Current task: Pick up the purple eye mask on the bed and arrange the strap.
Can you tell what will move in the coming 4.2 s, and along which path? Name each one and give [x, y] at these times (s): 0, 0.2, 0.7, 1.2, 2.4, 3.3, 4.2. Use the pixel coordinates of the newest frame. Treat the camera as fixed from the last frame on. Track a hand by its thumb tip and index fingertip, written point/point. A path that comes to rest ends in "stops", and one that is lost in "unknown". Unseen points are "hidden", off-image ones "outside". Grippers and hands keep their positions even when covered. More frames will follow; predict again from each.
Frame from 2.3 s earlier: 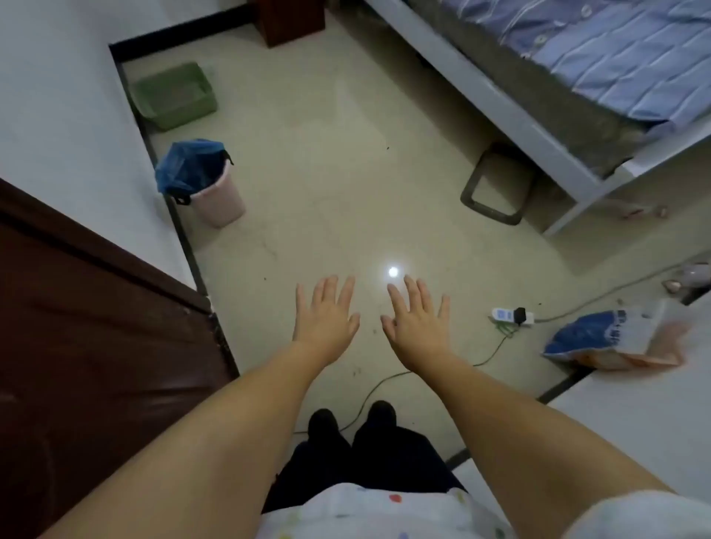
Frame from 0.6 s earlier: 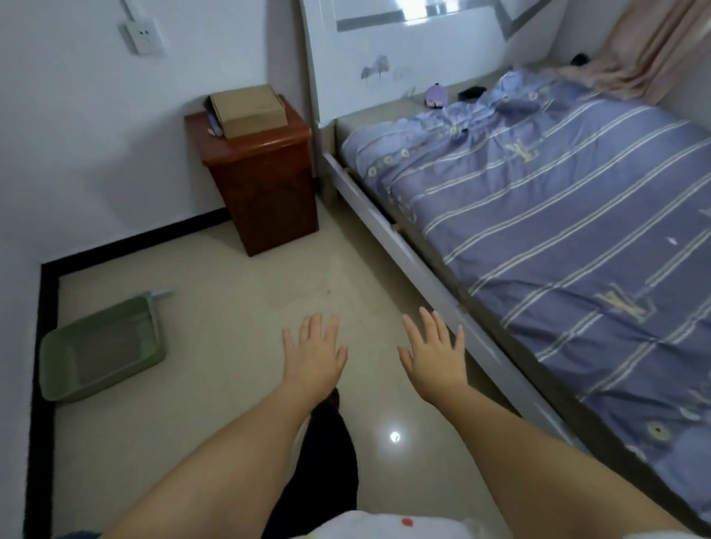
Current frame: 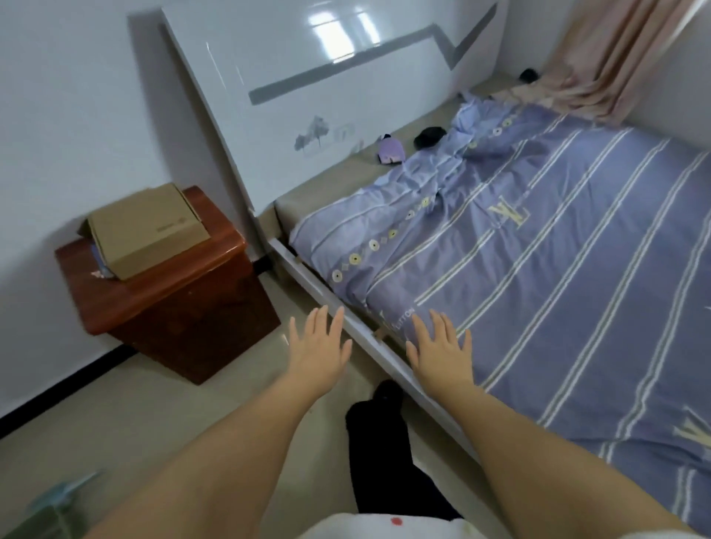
purple eye mask: [390, 150] [390, 150] [390, 150] [394, 148] [372, 122] [186, 176] [247, 124]
left hand: [347, 338]/[337, 304] [355, 259]/[346, 236] [372, 184]/[368, 177] [387, 157]/[376, 160] [367, 133]/[363, 129] [191, 213]/[196, 231] [249, 176]/[270, 172]
right hand: [409, 340]/[416, 311] [412, 261]/[417, 242] [398, 182]/[403, 178] [391, 192]/[396, 192] [367, 109]/[366, 109] [194, 154]/[186, 162] [267, 128]/[261, 112]

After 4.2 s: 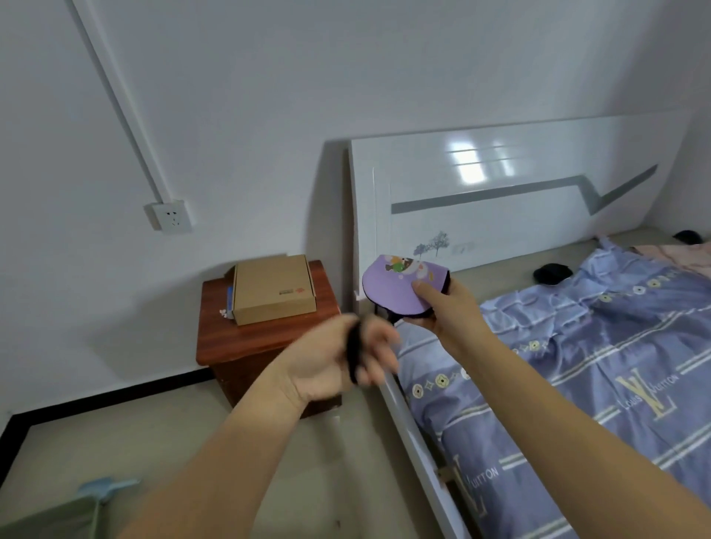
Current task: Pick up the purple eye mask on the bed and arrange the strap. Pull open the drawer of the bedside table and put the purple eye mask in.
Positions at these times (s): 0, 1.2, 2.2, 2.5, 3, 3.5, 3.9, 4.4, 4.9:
purple eye mask: [403, 286] [375, 367] [302, 372] [280, 374] [316, 350] [319, 352] [321, 356] [328, 386] [258, 368]
wooden bedside table drawer: [253, 367] [253, 367] [253, 367] [253, 367] [280, 360] [286, 365] [289, 372] [300, 399] [310, 392]
left hand: [391, 335]/[413, 343] [331, 359]/[355, 342] [281, 382]/[279, 382] [259, 383]/[260, 380] [229, 371]/[221, 365] [223, 382]/[218, 374] [223, 384]/[216, 378] [225, 417]/[220, 412] [247, 377]/[249, 376]
right hand: [414, 280]/[412, 266] [367, 319]/[369, 330] [304, 361]/[304, 373] [298, 376]/[293, 380] [330, 347]/[328, 343] [332, 350]/[328, 346] [333, 354]/[330, 352] [340, 385]/[338, 382] [270, 371]/[272, 377]

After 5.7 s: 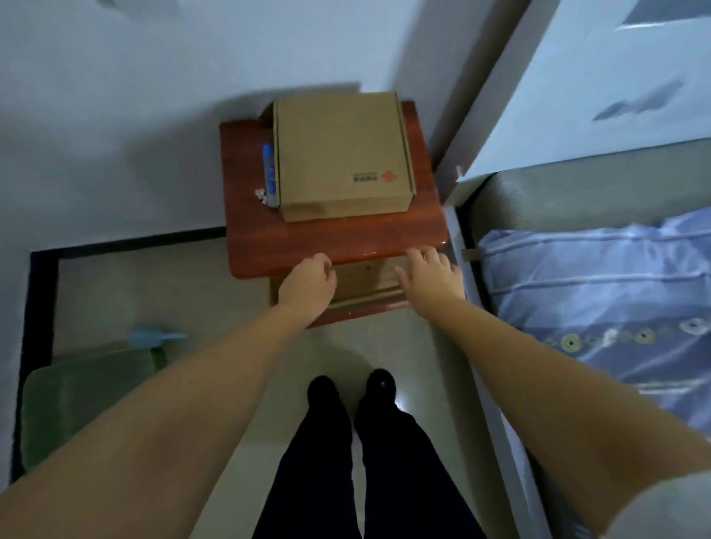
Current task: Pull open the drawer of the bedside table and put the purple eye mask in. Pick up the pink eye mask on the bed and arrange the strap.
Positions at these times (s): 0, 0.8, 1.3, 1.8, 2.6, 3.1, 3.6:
left hand: [330, 269]/[329, 267] outside outside outside outside outside outside/[669, 396]
right hand: [398, 266]/[408, 253] outside outside outside outside outside outside/[672, 364]

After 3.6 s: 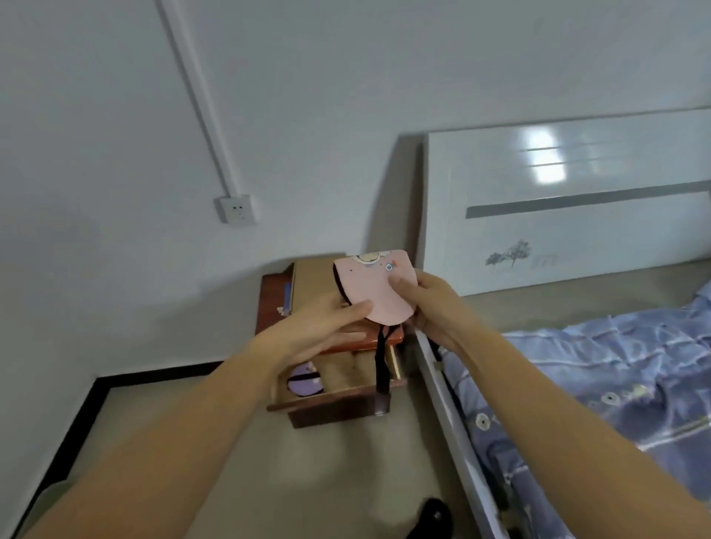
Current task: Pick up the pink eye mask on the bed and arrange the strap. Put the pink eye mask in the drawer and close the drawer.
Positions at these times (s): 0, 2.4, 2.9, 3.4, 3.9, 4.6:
pink eye mask with black back: [377, 287] [444, 412] [386, 354] [378, 357] [349, 383] [347, 371]
left hand: [377, 303]/[382, 289] [430, 393]/[458, 374] [351, 344]/[377, 331] [363, 367]/[365, 364] [333, 390]/[336, 389] [327, 378]/[332, 384]
right hand: [390, 276]/[379, 279] [395, 345]/[399, 302] [402, 323]/[378, 313] [388, 350]/[384, 354] [363, 384]/[366, 393] [367, 367]/[364, 374]

